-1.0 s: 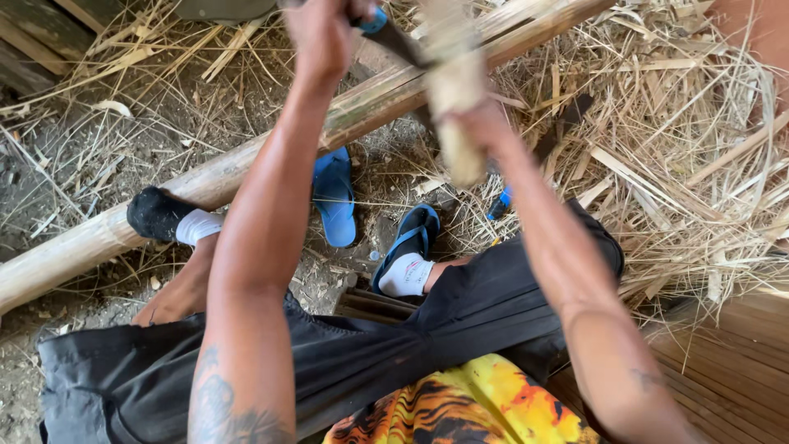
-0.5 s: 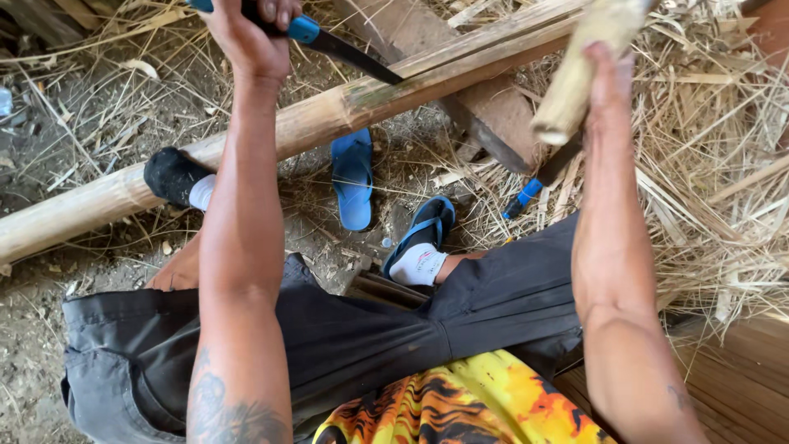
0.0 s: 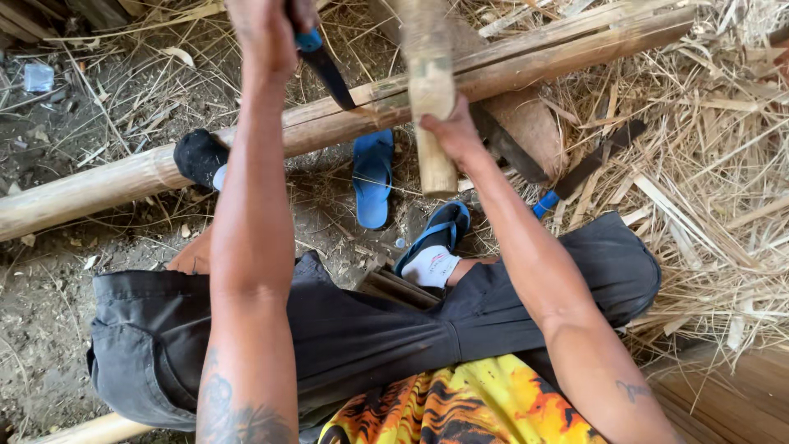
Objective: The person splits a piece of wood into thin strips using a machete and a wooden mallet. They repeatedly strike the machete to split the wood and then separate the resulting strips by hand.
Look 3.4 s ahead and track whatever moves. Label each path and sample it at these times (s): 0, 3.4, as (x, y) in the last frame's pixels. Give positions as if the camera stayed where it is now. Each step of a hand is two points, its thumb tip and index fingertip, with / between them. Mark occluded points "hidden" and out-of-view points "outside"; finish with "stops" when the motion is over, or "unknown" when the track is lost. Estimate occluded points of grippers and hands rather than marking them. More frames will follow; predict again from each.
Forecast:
machete with blue and black handle: (320, 62) (313, 14)
wooden club mallet: (430, 84) (348, 124)
left hand: outside/(298, 6) (353, 4)/(344, 14)
right hand: (419, 121)/(441, 96) (344, 157)/(368, 127)

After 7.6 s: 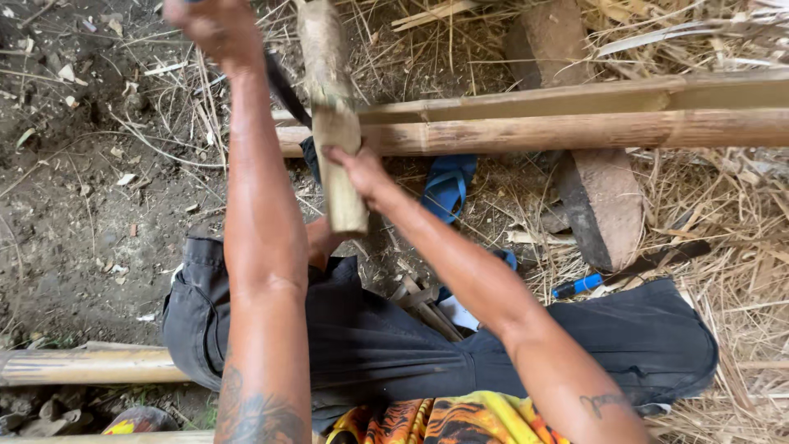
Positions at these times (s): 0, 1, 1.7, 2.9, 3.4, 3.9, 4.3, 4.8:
machete with blue and black handle: (279, 84) (632, 126) (707, 227) (666, 250) (608, 85) (688, 157) (704, 160) (711, 169)
wooden club mallet: (333, 121) (705, 222) (728, 276) stops
long bamboo pole half: (567, 131) (567, 131) (567, 131) (569, 92) (589, 96) (698, 90) (677, 107) (694, 120)
long bamboo pole half: (567, 99) (567, 99) (567, 99) (589, 60) (609, 64) (738, 67) (657, 67) (660, 67)
left hand: outside (641, 143)/(660, 142) (659, 211)/(732, 204) (403, 130)/(419, 64) (421, 121)/(449, 60) (547, 104)/(574, 48) (479, 87)/(478, 11) (468, 80)/(472, 7)
right hand: (332, 151)/(341, 155) (668, 227)/(702, 224) (684, 227)/(695, 218) (643, 236)/(639, 239) (572, 137)/(577, 157) (640, 179)/(629, 201) (645, 179)/(625, 183) (654, 198)/(631, 202)

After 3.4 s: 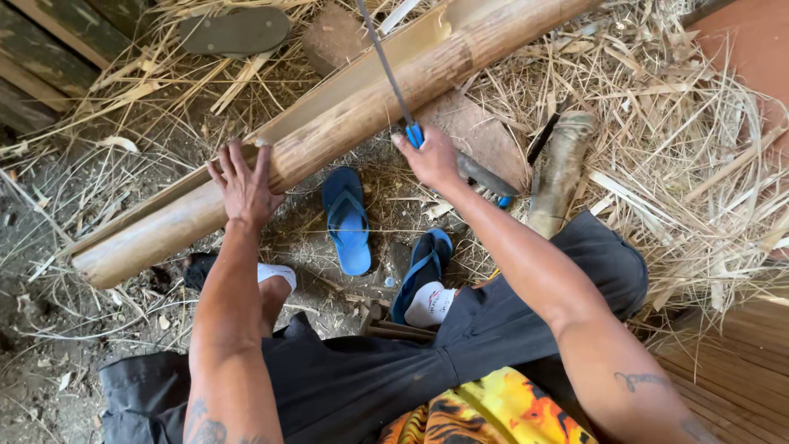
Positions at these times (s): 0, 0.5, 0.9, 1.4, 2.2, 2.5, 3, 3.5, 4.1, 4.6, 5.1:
machete with blue and black handle: (392, 81) (501, 89) (508, 87) (503, 99) (507, 83) (497, 104) (500, 104) (520, 86) (478, 88) (436, 97) (448, 95)
long bamboo pole half: (370, 109) (419, 68) (409, 92) (419, 98) (560, 153) (557, 193) (557, 193) (557, 193) (523, 138) (660, 134) (660, 134)
long bamboo pole half: (351, 84) (412, 43) (373, 71) (376, 70) (405, 127) (405, 127) (405, 127) (405, 127) (405, 127) (405, 127) (342, 73)
left hand: (284, 198)/(266, 141) (366, 121)/(351, 69) (299, 148)/(252, 97) (288, 149)/(246, 97) (395, 151)/(397, 133) (389, 257)/(389, 230) (390, 270)/(375, 265) (376, 19)/(366, 22) (315, 192)/(277, 172) (284, 146)/(298, 157) (242, 94)/(245, 91)
right hand: (397, 137)/(418, 147) (480, 130)/(489, 150) (477, 131)/(469, 142) (481, 150)/(472, 160) (486, 121)/(477, 135) (486, 121)/(475, 134) (479, 130)/(469, 140) (489, 126)/(480, 138) (469, 141)/(474, 143) (440, 159)/(450, 162) (473, 157)/(485, 149)

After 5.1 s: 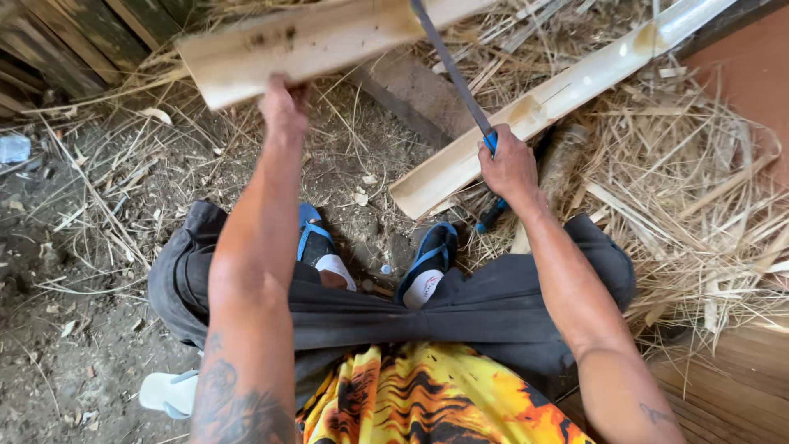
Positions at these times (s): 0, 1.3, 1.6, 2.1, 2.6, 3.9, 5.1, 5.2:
machete with blue and black handle: (462, 86) (381, 58) (492, 24) (500, 10) (393, 82) (580, 21) (513, 48) (505, 37)
long bamboo pole half: (370, 27) outside outside outside outside outside outside outside
left hand: (285, 76)/(288, 76) outside outside outside outside outside outside outside
right hand: (480, 145)/(492, 139) (450, 98)/(467, 89) (517, 60)/(533, 66) (531, 68)/(541, 72) (496, 90)/(511, 86) (586, 85)/(596, 91) (502, 104)/(517, 111) (500, 107)/(519, 112)

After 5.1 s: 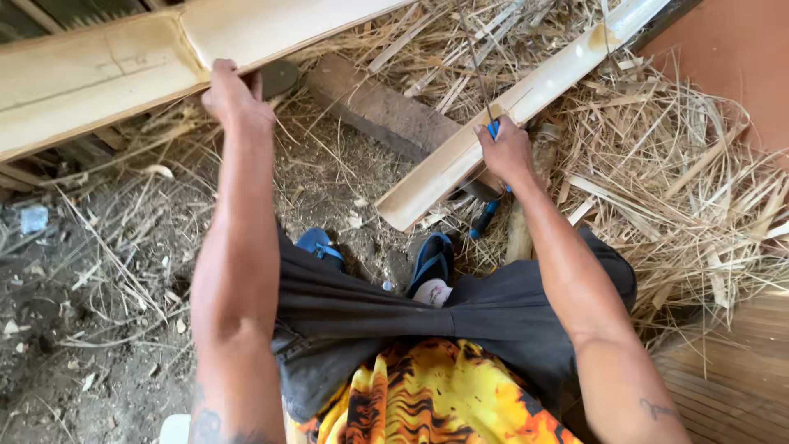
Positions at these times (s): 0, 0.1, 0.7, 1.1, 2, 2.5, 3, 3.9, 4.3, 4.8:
machete with blue and black handle: (478, 76) (469, 69) (450, 68) (335, 192) (494, 57) (378, 204) (434, 79) (505, 64) (477, 75) (462, 95)
long bamboo pole half: (240, 35) (207, 43) (214, 49) (213, 43) (233, 43) (232, 31) (213, 53) (200, 59) (223, 46) (217, 58)
left hand: (225, 61)/(189, 72) (194, 63)/(179, 73) (166, 70)/(168, 78) (161, 60)/(166, 67) (178, 45)/(164, 33) (163, 46)/(153, 29) (194, 61)/(188, 76) (192, 89)/(203, 93) (126, 90)/(105, 100) (100, 85)/(85, 69)
right hand: (478, 127)/(494, 131) (476, 130)/(496, 132) (481, 131)/(489, 129) (423, 170)/(429, 167) (528, 102)/(542, 99) (477, 144)/(487, 145) (479, 128)/(493, 124) (500, 110)/(513, 112) (479, 126)/(497, 123) (483, 139)/(496, 142)

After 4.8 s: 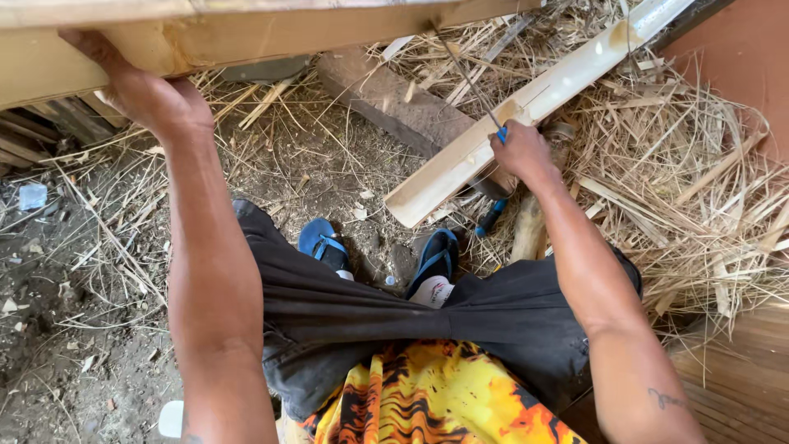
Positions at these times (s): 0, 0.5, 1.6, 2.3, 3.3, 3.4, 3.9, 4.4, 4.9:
machete with blue and black handle: (473, 89) (359, 169) (477, 73) (552, 127) (520, 141) stops
long bamboo pole half: (222, 31) (225, 38) (223, 23) (214, 50) (123, 200) (120, 215) (169, 224) (183, 167) (219, 147)
left hand: (95, 50)/(80, 32) (86, 60)/(82, 61) (122, 47)/(108, 45) (59, 90)/(74, 105) outside outside (216, 233)/(208, 201) (185, 189)/(178, 183) (128, 143)/(121, 191)
right hand: (491, 136)/(504, 141) (436, 169)/(444, 160) (511, 143)/(521, 140) (520, 166)/(546, 167) (309, 123)/(308, 122) (280, 155)/(275, 153) (248, 193)/(250, 193) (286, 148)/(282, 158) (487, 66)/(444, 23)

